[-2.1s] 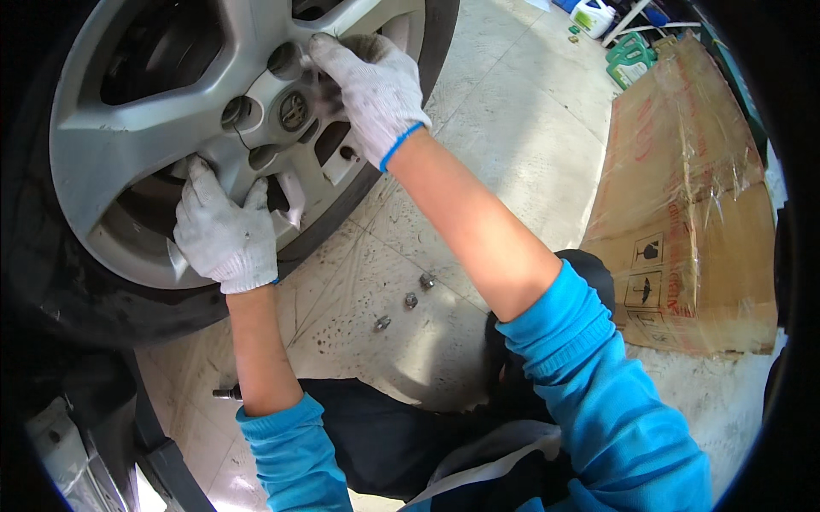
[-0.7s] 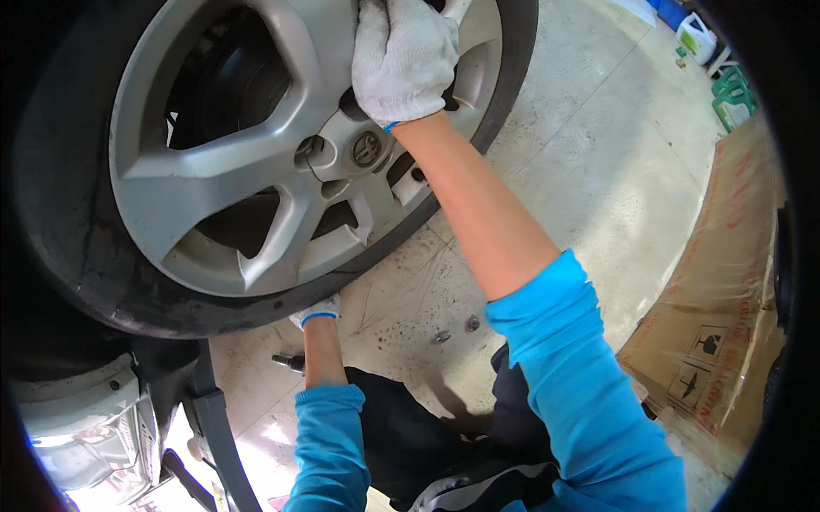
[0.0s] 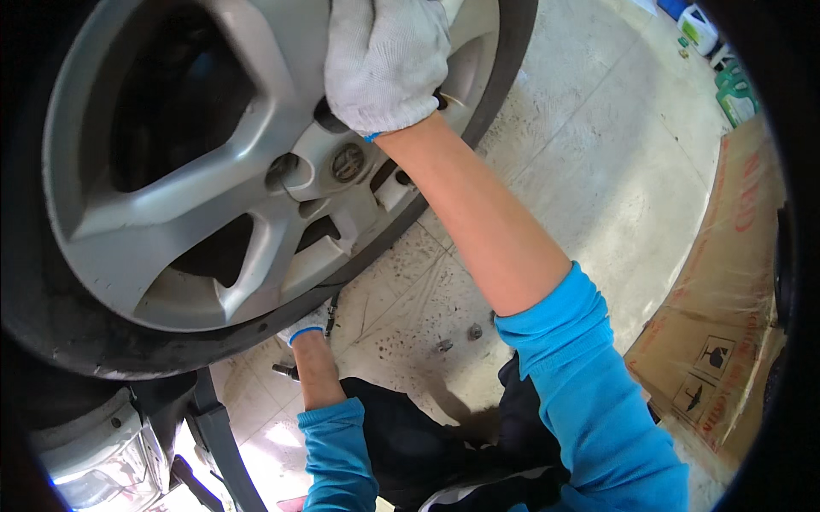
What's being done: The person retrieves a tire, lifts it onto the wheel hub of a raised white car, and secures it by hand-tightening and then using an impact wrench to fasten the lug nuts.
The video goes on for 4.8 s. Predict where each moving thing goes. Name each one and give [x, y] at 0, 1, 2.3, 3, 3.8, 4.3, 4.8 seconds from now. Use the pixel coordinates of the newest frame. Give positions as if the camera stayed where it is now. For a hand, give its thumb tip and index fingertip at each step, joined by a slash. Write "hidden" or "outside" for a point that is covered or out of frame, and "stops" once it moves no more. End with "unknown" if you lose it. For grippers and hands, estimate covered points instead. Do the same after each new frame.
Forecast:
car wheel with silver rim: [301, 147] [299, 154] [353, 128] [318, 109] [320, 108] [332, 112] [341, 113]
chrome lug nut: [493, 316] [493, 316] [493, 316] [465, 290] [315, 159] [302, 140] [299, 136]
left hand: [262, 297]/[276, 273] [273, 299]/[284, 278] [394, 185]/[351, 198] [380, 180]/[326, 194] [382, 181]/[332, 195] [391, 179]/[341, 194] [399, 180]/[352, 194]
right hand: outside [321, 154]/[364, 66] [464, 241]/[478, 234] [512, 311]/[520, 304] [337, 105]/[345, 78] [342, 100]/[356, 76] [345, 103]/[365, 82]

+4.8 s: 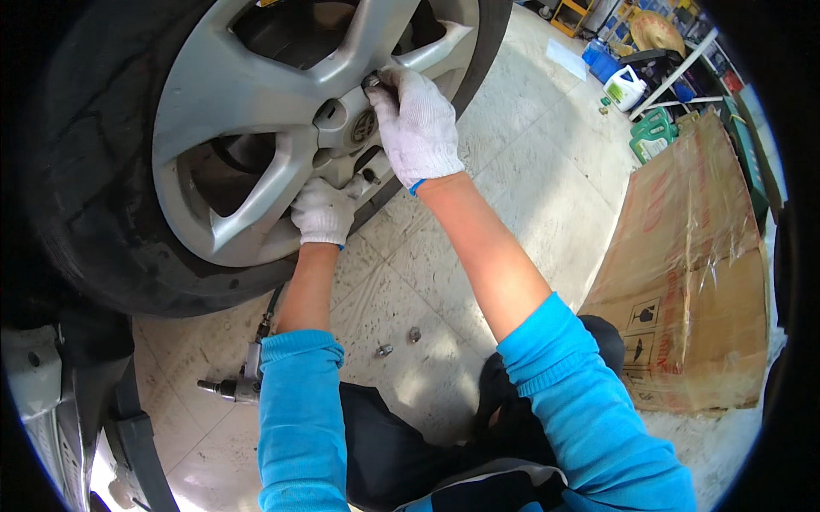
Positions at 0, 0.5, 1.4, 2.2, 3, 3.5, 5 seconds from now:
car wheel with silver rim: [327, 118] [335, 116] [340, 112] [343, 114] [356, 92] [362, 90] [344, 110]
chrome lug nut: [414, 335] [414, 335] [414, 335] [414, 335] [414, 335] hidden [402, 310]
left hand: [363, 183]/[316, 193] [366, 181]/[323, 189] [360, 185]/[321, 186] [367, 183]/[324, 187] [351, 173]/[338, 161] [369, 171]/[353, 162] [367, 176]/[322, 183]
right hand: [375, 88]/[387, 81] [379, 85]/[396, 92] [374, 83]/[395, 80] [378, 85]/[395, 76] [390, 82]/[406, 66] [397, 65]/[414, 59] [386, 293]/[397, 297]

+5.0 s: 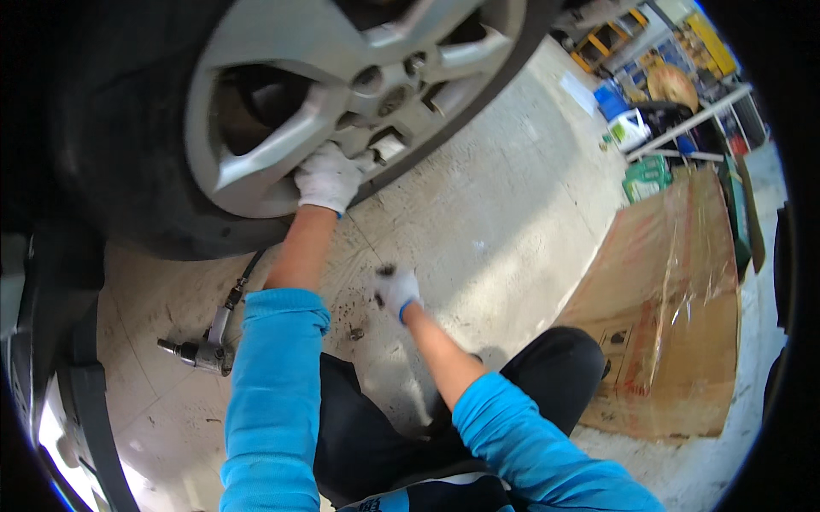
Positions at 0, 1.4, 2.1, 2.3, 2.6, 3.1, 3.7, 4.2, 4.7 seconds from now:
car wheel with silver rim: [365, 90] [389, 98] [369, 89] [357, 83] [366, 86] [364, 86] [363, 88] [357, 86] [373, 95]
chrome lug nut: [381, 297] hidden [359, 128] [357, 127] [354, 125] [350, 123] [367, 131] [363, 134] hidden
left hand: [373, 157]/[326, 156] [348, 148]/[340, 145] [357, 148]/[341, 140] [354, 149]/[340, 132] [355, 148]/[339, 140] [355, 152]/[338, 137] stops
right hand: [367, 278]/[376, 284] [354, 121]/[354, 128] [344, 126]/[353, 138] [343, 125]/[346, 134] [349, 126]/[359, 138] [347, 127]/[348, 135] [348, 123]/[348, 136] stops

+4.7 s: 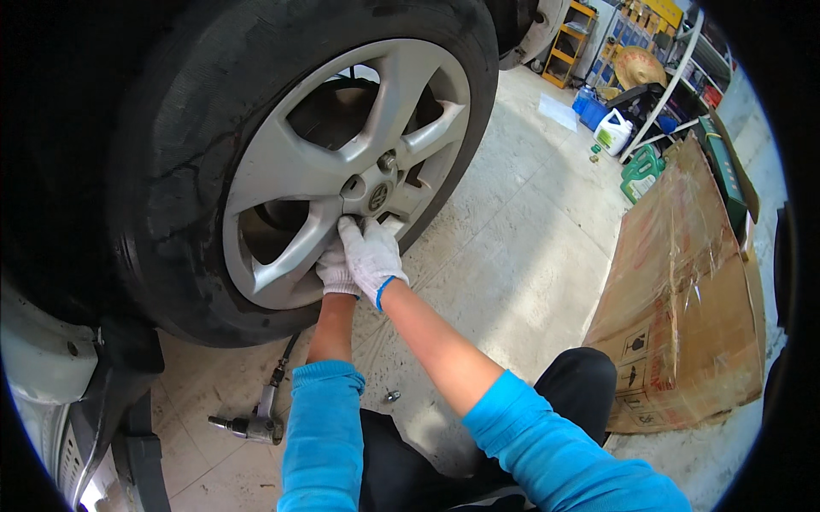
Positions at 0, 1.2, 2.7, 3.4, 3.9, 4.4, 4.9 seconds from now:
car wheel with silver rim: [350, 179] [342, 178] [331, 176] stops
pneumatic impact wrench: [258, 428] [258, 428] [313, 420] [501, 252] [524, 262] [433, 291] [423, 283]
left hand: [343, 233]/[330, 224] [339, 240]/[325, 233] [315, 405]/[303, 410] [472, 326]/[415, 286] [416, 247]/[412, 230] [339, 214]/[351, 226] [350, 213]/[352, 226]
right hand: [334, 217]/[337, 228] [344, 222]/[329, 238] [339, 400]/[326, 392] [476, 285]/[478, 241] [485, 291]/[478, 258] [434, 305]/[420, 271] [437, 282]/[429, 266]

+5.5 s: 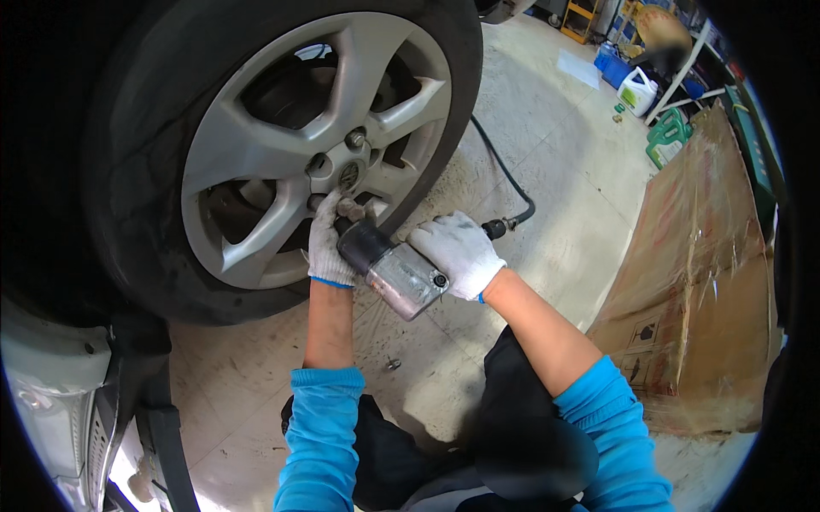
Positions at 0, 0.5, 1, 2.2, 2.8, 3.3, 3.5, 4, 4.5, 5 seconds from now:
pneumatic impact wrench: [391, 269] [419, 281] [439, 211] [393, 276] [404, 266] [422, 250] [481, 219] [403, 372] [327, 435] [226, 378]
left hand: [333, 191]/[337, 201] [356, 193]/[360, 208] [378, 125]/[384, 139] [330, 196]/[339, 209] [345, 185]/[353, 193] [355, 185]/[370, 190] [386, 178]/[398, 188] [353, 352]/[370, 359] [298, 432]/[305, 426] [222, 407]/[222, 401]
right hand: [425, 263]/[417, 245] [456, 267]/[443, 243] [441, 235]/[428, 204] [428, 281]/[417, 248] [429, 274]/[429, 251] [438, 266]/[429, 245] [492, 235]/[479, 225] [421, 349]/[406, 347] [324, 416]/[305, 417] [373, 416]/[364, 403]

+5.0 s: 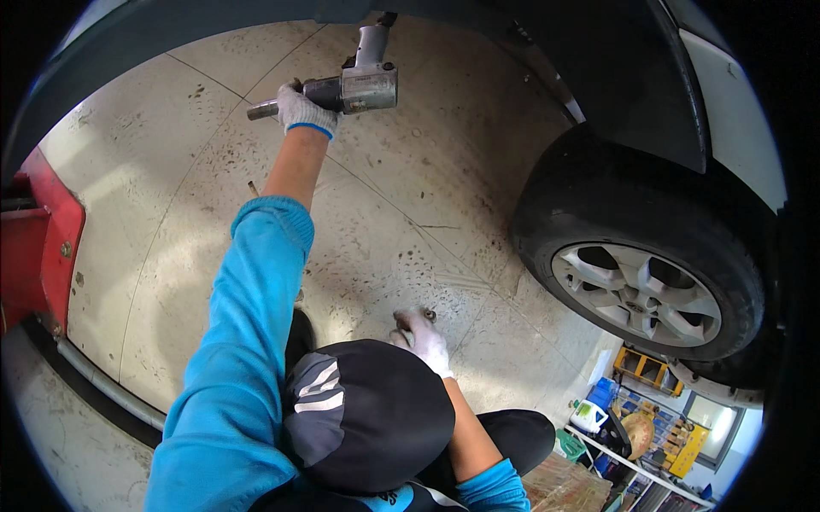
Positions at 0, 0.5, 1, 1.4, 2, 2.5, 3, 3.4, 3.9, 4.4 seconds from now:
pneumatic impact wrench: [352, 90] [341, 126] [201, 192] [199, 209] [300, 114] [450, 335] [453, 347] [453, 366] [429, 365] [411, 374]
chrome lug nut: hidden hidden hidden [553, 319] [526, 318] [599, 317] [574, 327] [603, 329] hidden hidden
left hand: [295, 82]/[305, 82] [314, 74]/[318, 82] [253, 128]/[239, 140] [231, 144]/[224, 149] [314, 150]/[307, 148] [494, 267]/[487, 277] [493, 315]/[472, 310] [485, 352]/[466, 341] [455, 340]/[435, 336] [424, 348]/[401, 347]
right hand: [394, 333]/[397, 312] [391, 345]/[393, 326] [391, 341]/[394, 326] [491, 338]/[491, 330] [514, 322]/[516, 313] [596, 328]/[600, 319] [571, 331]/[567, 324] [606, 338]/[600, 328] [646, 295]/[651, 298] [648, 292]/[651, 295]

